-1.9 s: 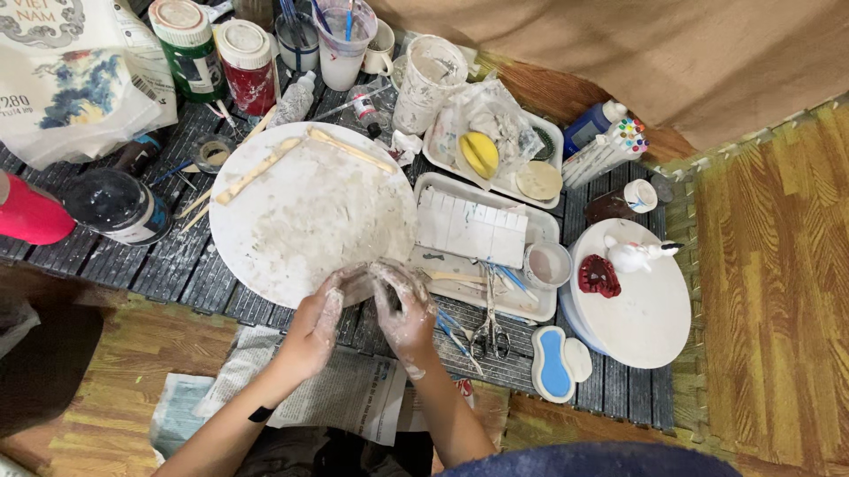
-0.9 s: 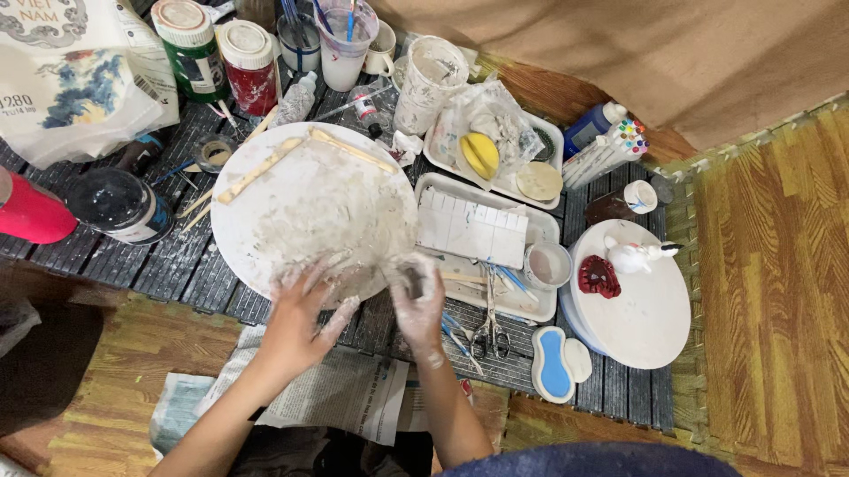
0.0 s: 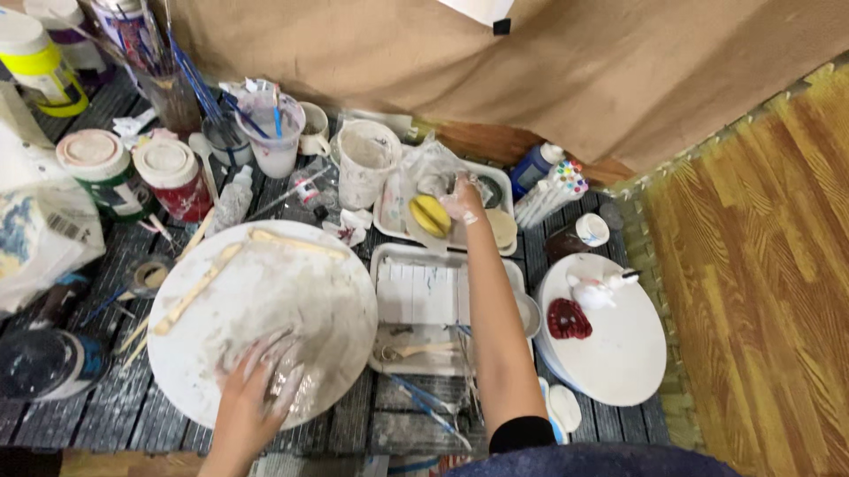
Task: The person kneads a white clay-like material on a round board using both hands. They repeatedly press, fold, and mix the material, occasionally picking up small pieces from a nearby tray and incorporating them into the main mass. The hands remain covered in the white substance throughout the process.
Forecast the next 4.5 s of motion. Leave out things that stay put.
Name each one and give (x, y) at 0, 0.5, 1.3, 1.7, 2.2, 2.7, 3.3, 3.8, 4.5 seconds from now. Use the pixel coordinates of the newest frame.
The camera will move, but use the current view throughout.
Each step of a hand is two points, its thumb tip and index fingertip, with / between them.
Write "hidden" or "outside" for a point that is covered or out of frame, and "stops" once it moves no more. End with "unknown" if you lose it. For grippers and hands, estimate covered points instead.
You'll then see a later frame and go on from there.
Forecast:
lump of white-grey clay: (440, 187) (435, 178) (442, 173) (453, 186) (463, 198) (457, 198) (520, 157) (452, 209) (258, 341)
clear plastic bag: (432, 178) (427, 169) (434, 175) (448, 176) (448, 191) (443, 194) (445, 176) (440, 190) (440, 190)
left hand: (300, 375)/(294, 342) (287, 381)/(280, 349) (415, 230)/(420, 210) (424, 228)/(415, 217) (432, 226)/(429, 209) (413, 192)/(417, 192) (414, 179)/(415, 178) (383, 248)/(399, 214) (227, 374)/(217, 335)
right hand: (435, 188)/(457, 169) (425, 192)/(445, 162) (429, 186)/(441, 164) (448, 183)/(463, 157) (454, 190)/(452, 177) (450, 202)/(448, 185) (522, 159)/(537, 144) (457, 213)/(463, 178) (246, 354)/(245, 325)

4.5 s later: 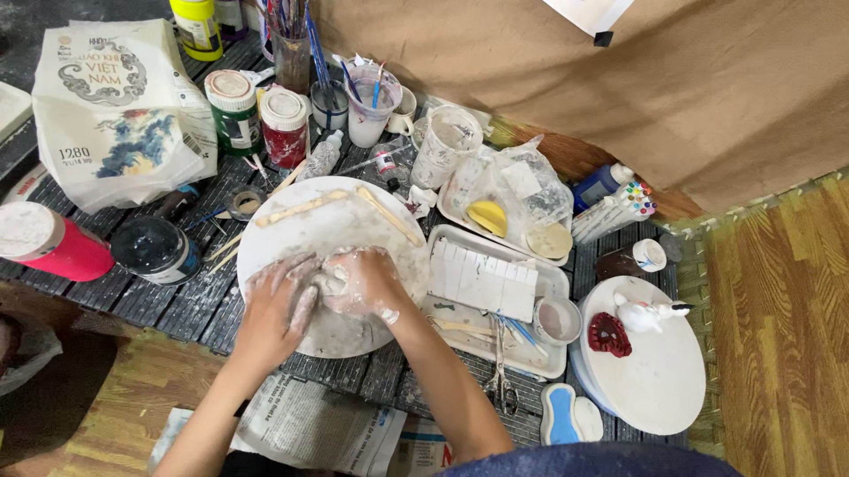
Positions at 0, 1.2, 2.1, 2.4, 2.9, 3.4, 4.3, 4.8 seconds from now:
lump of white-grey clay: (340, 281) (369, 268) (361, 274) (362, 277) (344, 275) (335, 275) (353, 262) (357, 268)
left hand: (311, 300)/(311, 265) (378, 291)/(363, 249) (329, 255)/(344, 219) (332, 268)/(329, 234) (307, 278)/(301, 231) (277, 265)/(286, 238) (309, 280)/(303, 256) (343, 288)/(312, 241)
right hand: (323, 293)/(325, 270) (393, 260)/(397, 233) (392, 267)/(399, 241) (389, 269)/(387, 240) (332, 294)/(339, 246) (315, 309)/(319, 267) (334, 284)/(337, 251) (375, 307)/(378, 237)

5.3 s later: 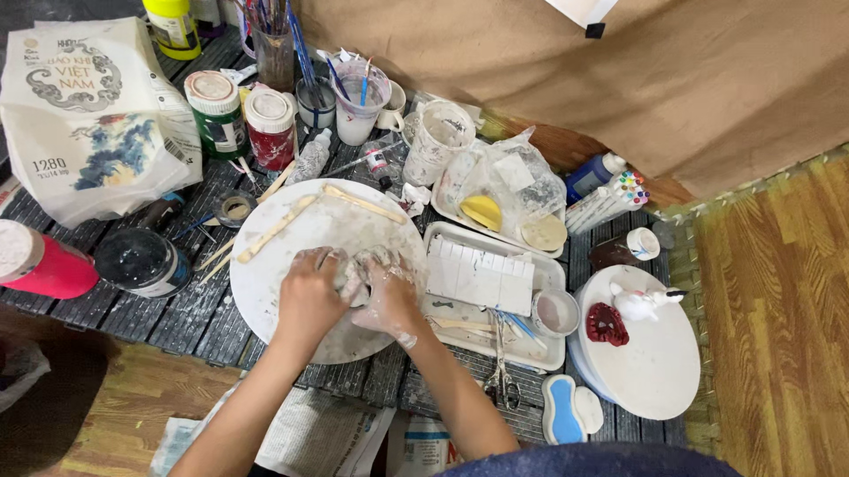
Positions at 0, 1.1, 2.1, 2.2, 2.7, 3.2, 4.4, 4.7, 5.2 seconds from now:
newspaper sheet: (318, 432) (318, 432) (318, 432) (318, 432) (318, 432) (318, 432) (324, 476) outside outside
round white board: (328, 270) (349, 292) (337, 274) stops
left hand: (356, 276)/(338, 256) (266, 251)/(294, 224) (310, 275)/(318, 251) (306, 276)/(316, 251) (308, 278)/(318, 254) (298, 296)/(296, 268) (300, 394)/(303, 366) (342, 388)/(349, 360) (403, 436)/(422, 399)
right hand: (356, 315)/(368, 254) (387, 319)/(412, 251) (356, 306)/(371, 257) (354, 307)/(370, 262) (351, 304)/(370, 264) (403, 302)/(427, 268) (441, 457)/(429, 448) outside/(501, 468) outside/(513, 467)

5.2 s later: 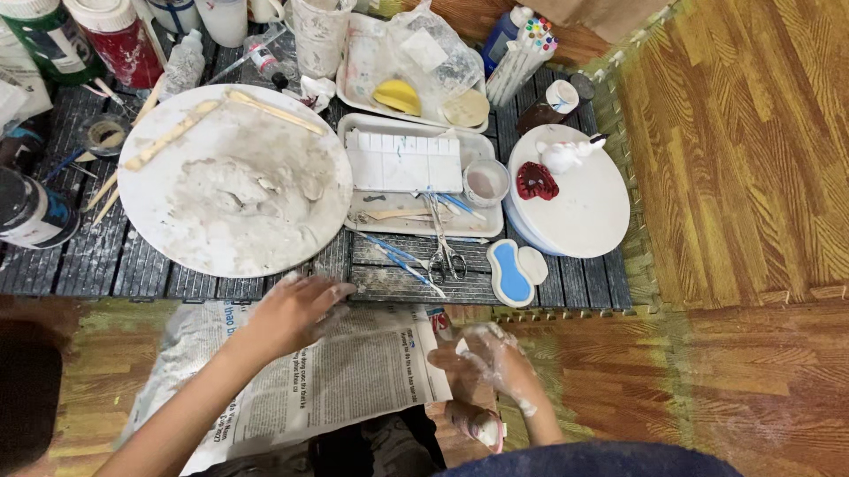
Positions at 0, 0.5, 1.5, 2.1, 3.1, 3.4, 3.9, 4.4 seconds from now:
lump of white-grey clay: (239, 187) (239, 187) (239, 187) (247, 194) (238, 186) (240, 187) (244, 194) (258, 185)
newspaper sheet: (305, 378) (294, 373) (261, 378) stops
left hand: (336, 324)/(348, 285) (255, 282)/(241, 247) (197, 208)/(188, 164) (271, 216)/(265, 191) (251, 323)/(264, 298) (202, 253)/(176, 217) (199, 168)/(208, 175) (215, 151)/(212, 172)
right hand: (465, 354)/(459, 337) (369, 360)/(363, 332) (341, 275)/(347, 247) (337, 219)/(339, 173) (238, 197)/(231, 155) (228, 223)/(236, 157) (232, 213)/(234, 178) (270, 215)/(279, 155)

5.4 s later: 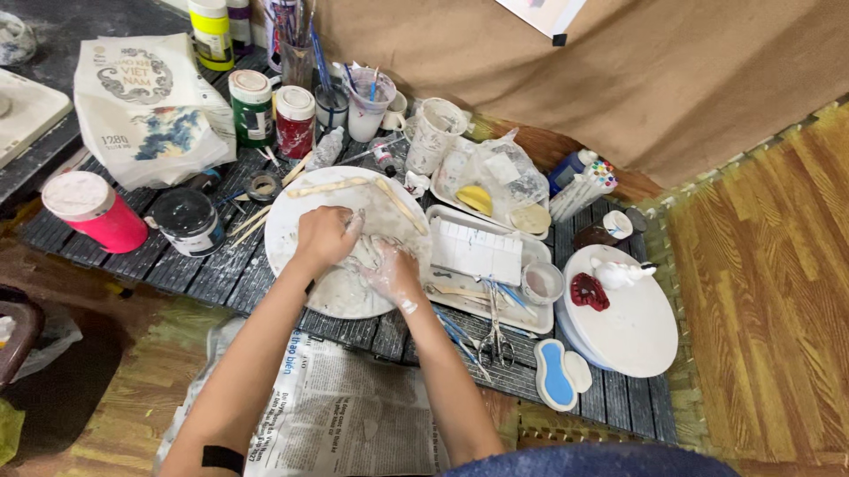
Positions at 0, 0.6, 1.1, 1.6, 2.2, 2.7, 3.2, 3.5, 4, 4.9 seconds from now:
left hand: (361, 217)/(351, 225) (341, 203)/(336, 182) (258, 215)/(271, 195) (308, 238)/(290, 199) (326, 248)/(303, 206) (326, 249)/(304, 211) (334, 250)/(306, 209) (324, 247)/(297, 205) (325, 246)/(300, 202) (314, 249)/(290, 209)
right hand: (354, 265)/(372, 238) (353, 283)/(389, 227) (327, 270)/(333, 230) (322, 263)/(323, 223) (415, 211)/(427, 189) (363, 249)/(385, 213) (356, 264)/(373, 212) (352, 256)/(373, 216) (350, 243)/(370, 213) (352, 248)/(386, 201)

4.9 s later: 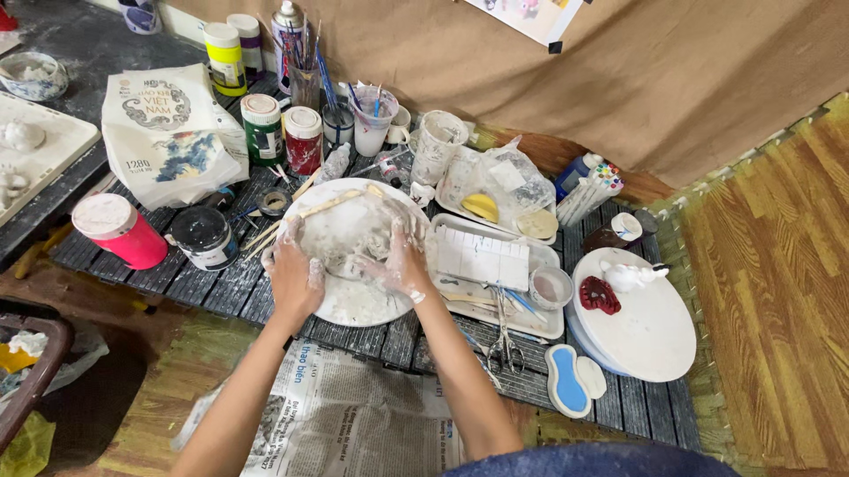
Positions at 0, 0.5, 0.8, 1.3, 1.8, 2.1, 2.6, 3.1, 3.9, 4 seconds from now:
lump of white-grey clay: (371, 249) (367, 256) (371, 251) (383, 237) (405, 239) (392, 229) (389, 234) (381, 232) (372, 229) (373, 232)
left hand: (319, 259)/(295, 222) (318, 242)/(285, 217) (320, 261)/(296, 233) (301, 246)/(278, 217) (305, 255)/(287, 225) (311, 263)/(288, 228) (321, 262)/(295, 230) (324, 253)/(302, 232) (364, 258)/(344, 231) (367, 249)/(345, 223)
right hand: (356, 257)/(388, 211) (347, 266)/(344, 242) (364, 263)/(358, 247) (391, 241)/(396, 207) (429, 231)/(430, 207) (385, 248)/(412, 212) (363, 243)/(390, 213) (355, 241)/(388, 211) (362, 232)/(395, 184) (400, 212)/(415, 179)

